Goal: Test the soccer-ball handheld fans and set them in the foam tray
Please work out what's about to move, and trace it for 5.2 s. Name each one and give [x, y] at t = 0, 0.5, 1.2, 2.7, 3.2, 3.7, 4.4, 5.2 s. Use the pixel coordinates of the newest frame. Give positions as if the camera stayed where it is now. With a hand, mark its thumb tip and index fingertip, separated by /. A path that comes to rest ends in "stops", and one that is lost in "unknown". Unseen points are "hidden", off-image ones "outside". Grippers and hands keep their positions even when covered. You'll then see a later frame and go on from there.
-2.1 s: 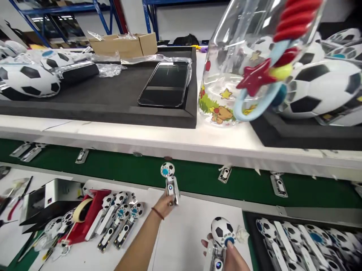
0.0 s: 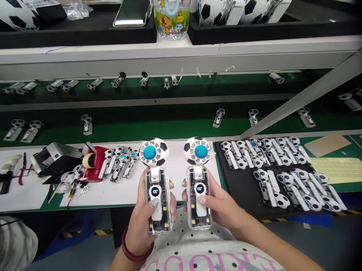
soccer-ball handheld fan: [157, 186] [157, 196] [163, 203] hidden hidden [127, 173] [161, 147] [165, 118]
soccer-ball handheld fan: [199, 183] [204, 192] [207, 203] hidden hidden [234, 175] [190, 154] [192, 114]
soccer-ball handheld fan: [87, 124] [87, 124] [87, 124] [87, 124] [87, 124] [87, 124] [87, 124] [130, 123]
left hand: [158, 197]/[149, 169] [159, 209]/[148, 172] [170, 221]/[151, 176] unknown
right hand: [198, 197]/[192, 168] [205, 211]/[197, 169] [207, 219]/[201, 170] unknown

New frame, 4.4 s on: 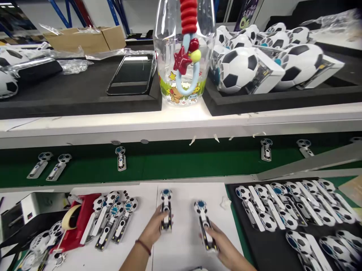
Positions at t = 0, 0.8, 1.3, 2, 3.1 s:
soccer-ball handheld fan: [166, 210] [170, 162] stops
soccer-ball handheld fan: [205, 225] [202, 155] stops
soccer-ball handheld fan: [120, 158] [130, 163] [144, 180] [202, 246] outside
left hand: [171, 211]/[169, 205] [140, 169]/[139, 168] unknown
right hand: [206, 223]/[203, 220] [200, 209]/[198, 206] [197, 219]/[195, 217] [201, 215]/[194, 219] outside

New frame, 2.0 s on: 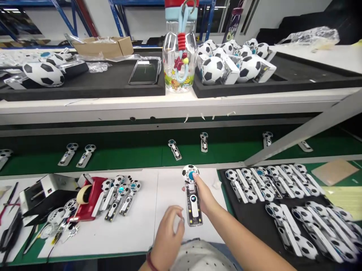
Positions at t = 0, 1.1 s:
soccer-ball handheld fan: [193, 196] [194, 237]
left hand: [182, 222]/[187, 218] [200, 253]/[196, 225]
right hand: [192, 173]/[187, 179] [195, 209]/[188, 204]

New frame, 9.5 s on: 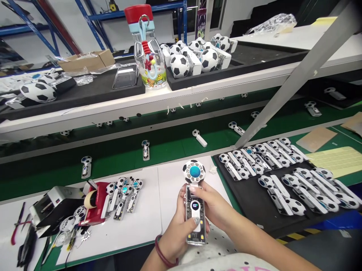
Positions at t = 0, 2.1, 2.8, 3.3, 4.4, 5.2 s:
soccer-ball handheld fan: [195, 202] hidden [187, 135] stops
soccer-ball handheld fan: [146, 150] [146, 150] [146, 150] [163, 121] [142, 185] [142, 203]
left hand: [199, 215]/[185, 187] [161, 183]/[162, 181] [173, 158]/[173, 156] [177, 149]/[176, 150] [185, 205]/[176, 188] [185, 211]/[178, 192]

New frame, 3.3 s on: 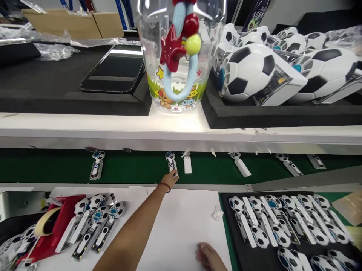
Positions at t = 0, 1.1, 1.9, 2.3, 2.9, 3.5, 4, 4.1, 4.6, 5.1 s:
left hand: [179, 176]/[177, 174] outside outside outside outside outside outside outside outside outside
right hand: [199, 242]/[199, 247] outside outside outside outside outside outside outside outside outside

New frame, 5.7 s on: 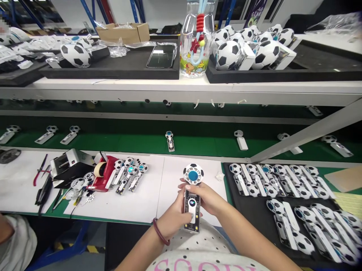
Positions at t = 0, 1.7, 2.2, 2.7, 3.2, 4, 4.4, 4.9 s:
soccer-ball handheld fan: [192, 198] [260, 184] [208, 133] stops
soccer-ball handheld fan: [170, 141] [170, 141] [192, 133] [194, 132] [201, 152] [192, 211] [196, 224] [192, 218]
left hand: [197, 217]/[193, 187] [192, 170]/[193, 166] [195, 154]/[193, 151] [200, 149]/[198, 149] [203, 189]/[204, 183] [193, 210]/[187, 188] [196, 216]/[191, 191] [194, 217]/[188, 189]
right hand: [186, 186]/[182, 183] [241, 177]/[236, 177] [217, 147]/[217, 149] [206, 174]/[205, 177] [198, 152]/[197, 155] [192, 178]/[188, 179] [193, 183]/[190, 181] [191, 181]/[188, 179]

